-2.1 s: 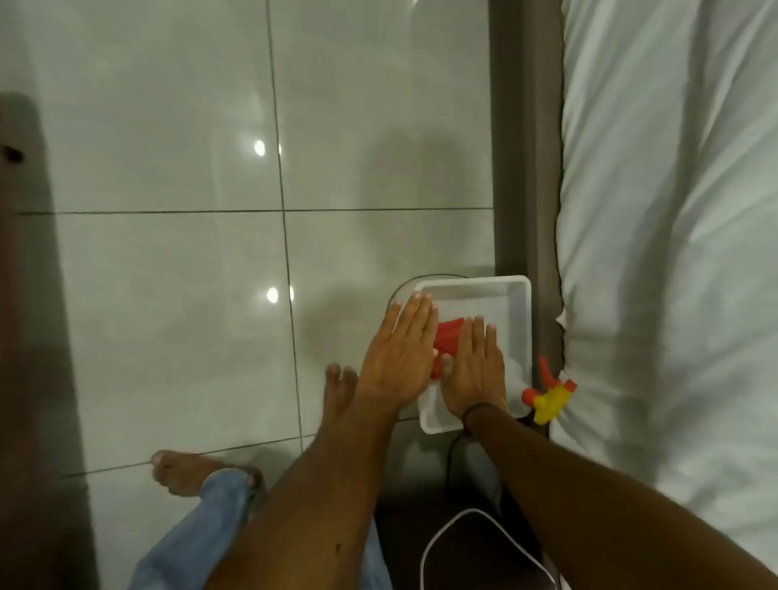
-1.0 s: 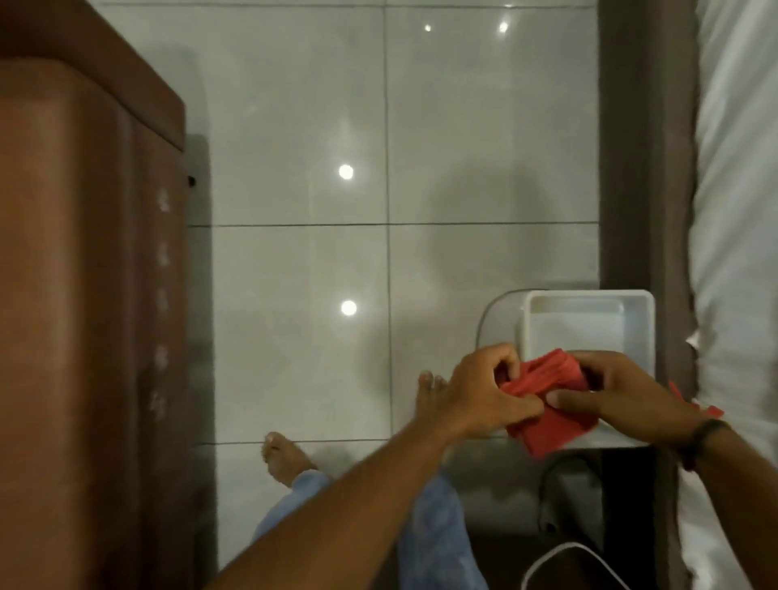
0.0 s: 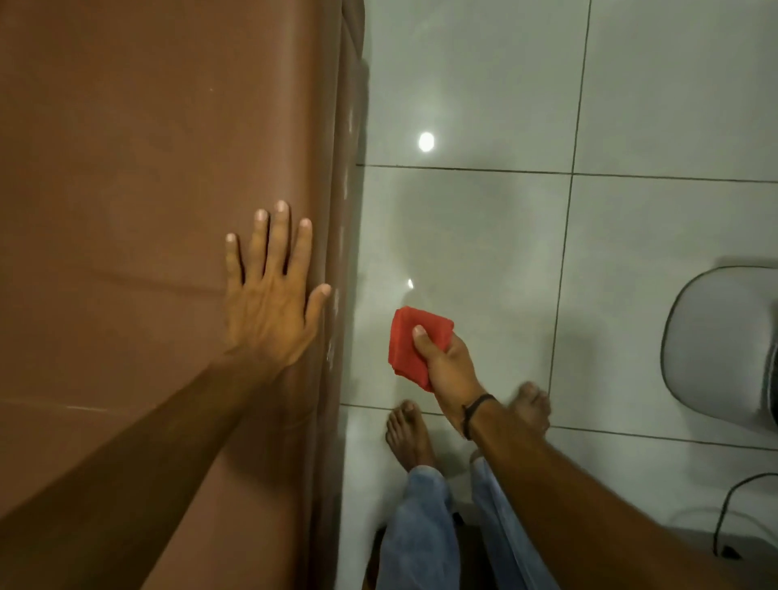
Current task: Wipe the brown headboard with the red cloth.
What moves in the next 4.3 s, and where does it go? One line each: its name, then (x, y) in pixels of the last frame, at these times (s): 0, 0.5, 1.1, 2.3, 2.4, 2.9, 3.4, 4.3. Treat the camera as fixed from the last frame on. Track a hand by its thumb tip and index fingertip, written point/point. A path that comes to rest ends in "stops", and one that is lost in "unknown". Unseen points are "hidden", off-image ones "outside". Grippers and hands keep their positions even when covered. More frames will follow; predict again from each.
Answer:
folded red cloth: (417, 347) (339, 272) (340, 336) (332, 324) (330, 384) (345, 250) (346, 212) (352, 155)
left hand: (321, 278)/(296, 217) (318, 274)/(298, 220) (318, 274)/(299, 221) (320, 274)/(301, 220) (319, 274)/(301, 220) (317, 277)/(300, 223) (316, 280)/(300, 230) (319, 286)/(308, 238)
right hand: (414, 329)/(417, 321) (327, 269)/(340, 251) (328, 337)/(342, 315) (334, 339)/(337, 303) (325, 396)/(336, 360) (330, 247)/(345, 228) (331, 209)/(346, 193) (337, 140)/(353, 139)

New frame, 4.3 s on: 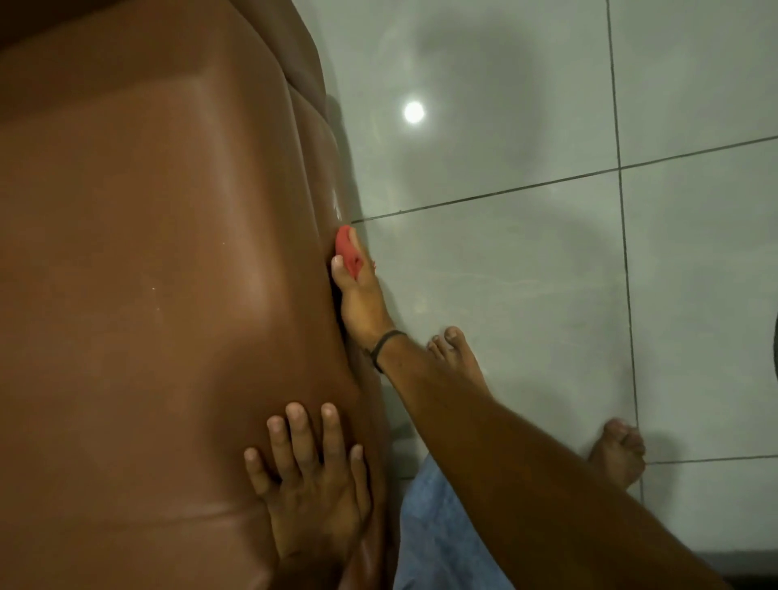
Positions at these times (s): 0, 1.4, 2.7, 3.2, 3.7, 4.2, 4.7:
folded red cloth: (350, 252) (339, 182) (328, 106) (311, 107) (312, 119) (356, 252) (370, 293)
left hand: (354, 443)/(326, 399) (314, 275)/(282, 208) (322, 285)/(298, 221) (321, 285)/(295, 220) (318, 284)/(293, 220) (314, 285)/(283, 217) (310, 319)/(284, 255)
right hand: (328, 250)/(346, 227) (320, 172)/(335, 162) (312, 96)/(320, 96) (297, 101)/(300, 84) (295, 116)/(300, 94) (340, 248)/(344, 224) (353, 289)/(358, 267)

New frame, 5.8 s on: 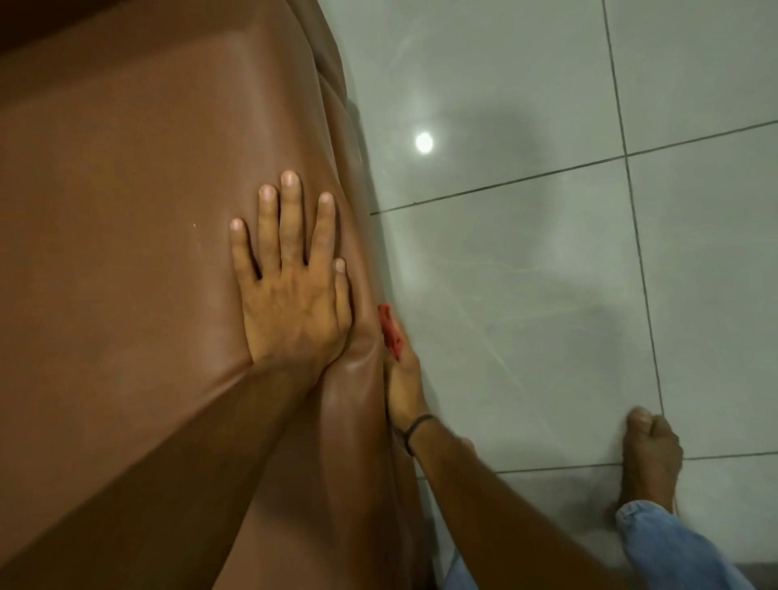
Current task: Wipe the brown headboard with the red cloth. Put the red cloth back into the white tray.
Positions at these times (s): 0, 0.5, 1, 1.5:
folded red cloth: (390, 332) (632, 367) outside outside
left hand: (334, 258)/(315, 192) (511, 341)/(486, 285) outside outside

